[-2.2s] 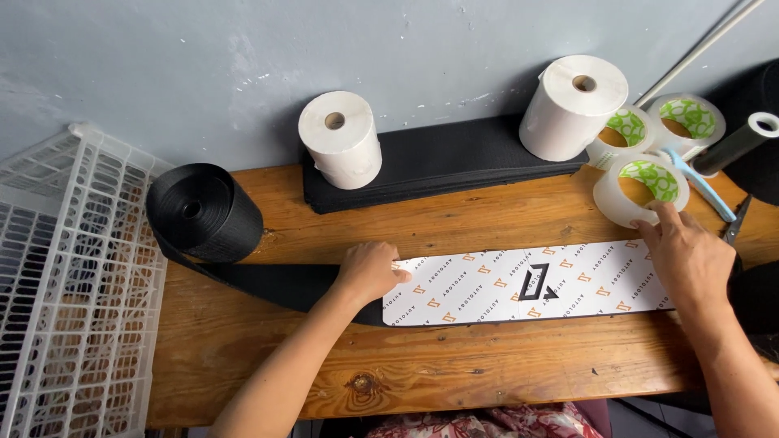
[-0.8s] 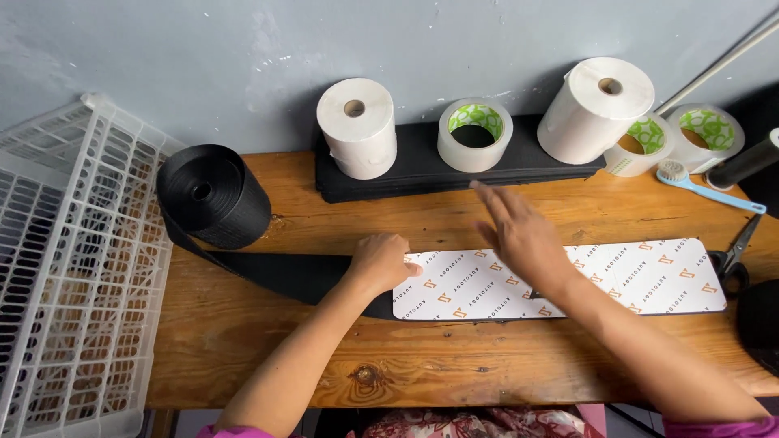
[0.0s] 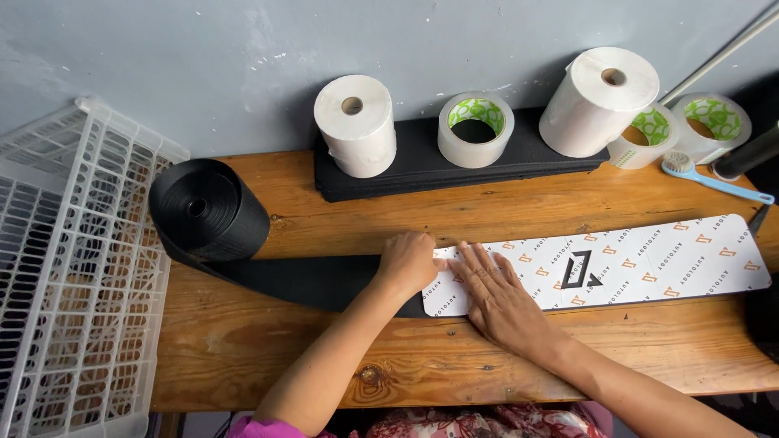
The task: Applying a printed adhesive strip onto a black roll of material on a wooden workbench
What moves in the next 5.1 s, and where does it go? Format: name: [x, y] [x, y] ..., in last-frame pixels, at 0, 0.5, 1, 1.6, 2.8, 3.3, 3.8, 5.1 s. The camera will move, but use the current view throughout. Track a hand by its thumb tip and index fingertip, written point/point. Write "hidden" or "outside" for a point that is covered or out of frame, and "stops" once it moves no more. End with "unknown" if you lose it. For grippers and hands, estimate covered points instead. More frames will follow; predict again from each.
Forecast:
white printed adhesive strip: [589, 269] [588, 268] [587, 266] [588, 265] [586, 267] [586, 266] [586, 266] [588, 252]
black material roll with unrolled strip: [316, 281] [314, 286] [305, 285] stops
left hand: [440, 261]/[431, 247] [430, 257]/[430, 246] [421, 267]/[427, 247] [422, 316]/[421, 243] [425, 324]/[419, 249] [418, 304]/[415, 248] [405, 255]/[401, 259] [415, 244]/[417, 242]

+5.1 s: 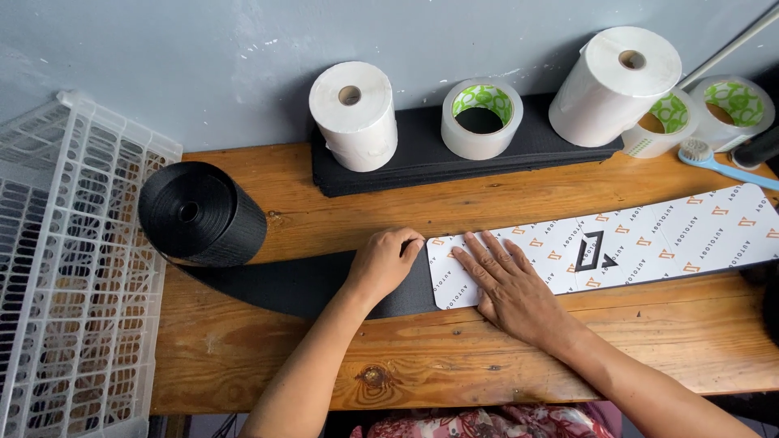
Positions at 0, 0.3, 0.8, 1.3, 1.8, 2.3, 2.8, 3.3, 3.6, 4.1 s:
white printed adhesive strip: [601, 249] [603, 249] [599, 242] [597, 242] [599, 244] [598, 246] [575, 240] [575, 238] [567, 238] [565, 241]
black material roll with unrolled strip: [304, 285] [305, 283] [305, 286] [303, 286] [298, 288] [288, 291] [281, 290] stops
left hand: [418, 241]/[420, 238] [423, 241]/[422, 240] [427, 245]/[419, 255] [426, 246]/[422, 255] [427, 253]/[422, 254] [429, 256]/[418, 254] [412, 251]/[404, 247] [412, 250]/[401, 246] [408, 248]/[398, 244] [405, 246]/[397, 242]
right hand: [485, 293]/[455, 251] [486, 294]/[456, 251] [486, 294]/[454, 252] [485, 294]/[454, 253] [485, 295]/[454, 253] [479, 293]/[453, 252] [502, 278]/[502, 232] [532, 293]/[519, 231] [548, 289]/[549, 216] [598, 279]/[592, 203]

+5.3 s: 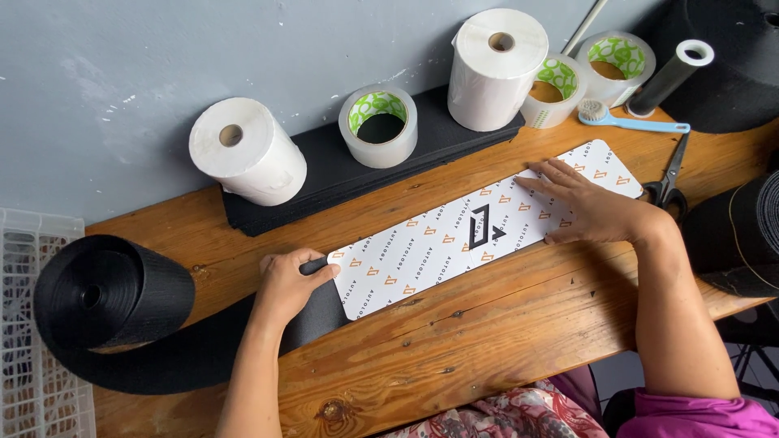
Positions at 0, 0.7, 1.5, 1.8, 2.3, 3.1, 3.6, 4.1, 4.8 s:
white printed adhesive strip: [487, 225] [487, 227] [485, 228] [484, 226] [481, 225] [471, 225] stops
left hand: [337, 268]/[326, 264] [337, 267]/[327, 265] [337, 267]/[327, 266] [333, 266]/[325, 264] [332, 265]/[323, 264] [321, 264]/[314, 264] stops
right hand: [553, 239]/[518, 181] [554, 217]/[549, 187] [577, 175]/[553, 182] [535, 212]/[546, 192] [512, 212]/[544, 179] [515, 214]/[568, 170] [514, 214]/[567, 167] [511, 213]/[566, 166] [513, 212]/[557, 170]

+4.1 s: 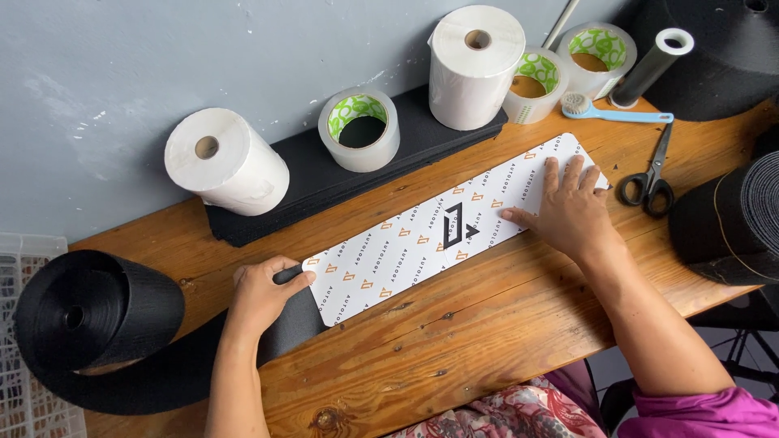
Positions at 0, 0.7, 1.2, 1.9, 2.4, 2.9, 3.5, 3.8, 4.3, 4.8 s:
white printed adhesive strip: [459, 226] [460, 226] [467, 223] [462, 225] [460, 226] [460, 226] [475, 222] [477, 216] [482, 216] [497, 213]
black material roll with unrolled strip: [181, 371] [182, 370] [191, 368] [185, 373] [183, 372] [183, 373] [202, 362] [207, 359] [214, 355] [230, 351]
left hand: [312, 274]/[304, 272] [311, 273]/[302, 272] [314, 272]/[306, 270] [313, 272]/[306, 272] [312, 273]/[304, 272] [313, 275]/[305, 272] [328, 271]/[317, 269] [334, 269]/[323, 268] [338, 268]/[332, 264] [355, 263]/[350, 259]
right hand: [501, 211]/[554, 161] [503, 210]/[546, 165] [512, 219]/[474, 204] [480, 212]/[486, 179] [510, 197]/[551, 150] [509, 194]/[548, 149] [524, 188]/[564, 140] [520, 187]/[518, 156] [443, 256]/[437, 229] [389, 284]/[366, 262]

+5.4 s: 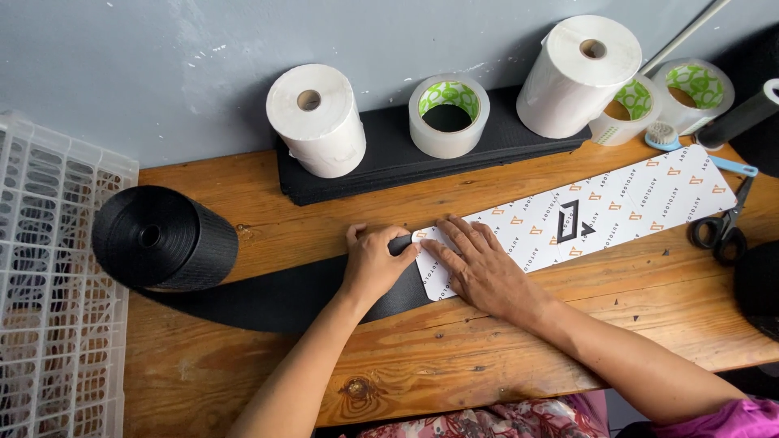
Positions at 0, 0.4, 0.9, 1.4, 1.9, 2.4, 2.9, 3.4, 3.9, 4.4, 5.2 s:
right hand: [458, 273]/[428, 242] [459, 274]/[428, 242] [462, 269]/[430, 239] [464, 270]/[428, 235] [464, 271]/[427, 235] [463, 268]/[428, 233] [464, 267]/[429, 230] [463, 266]/[430, 230] [463, 267]/[430, 231] [464, 263]/[431, 226] [466, 260]/[436, 228]

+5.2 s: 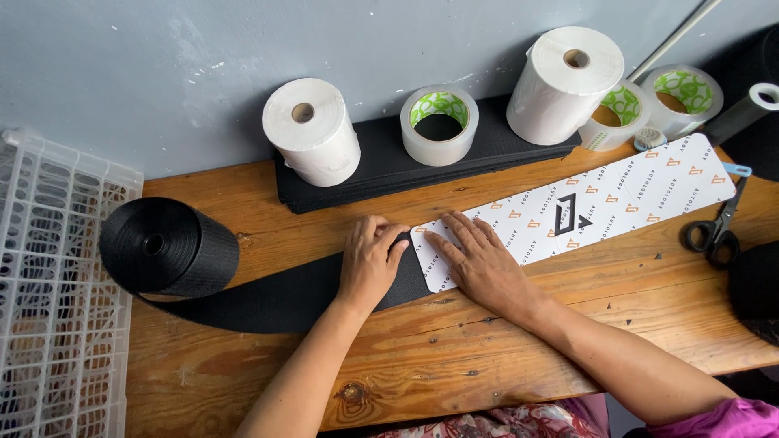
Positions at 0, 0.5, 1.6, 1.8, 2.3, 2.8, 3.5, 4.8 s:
left hand: [406, 243]/[405, 229] [443, 295]/[422, 227] [431, 300]/[423, 234] [431, 300]/[418, 229] [412, 263]/[399, 226] [407, 241]/[406, 231] [408, 238]/[404, 232] [415, 238]/[408, 231]

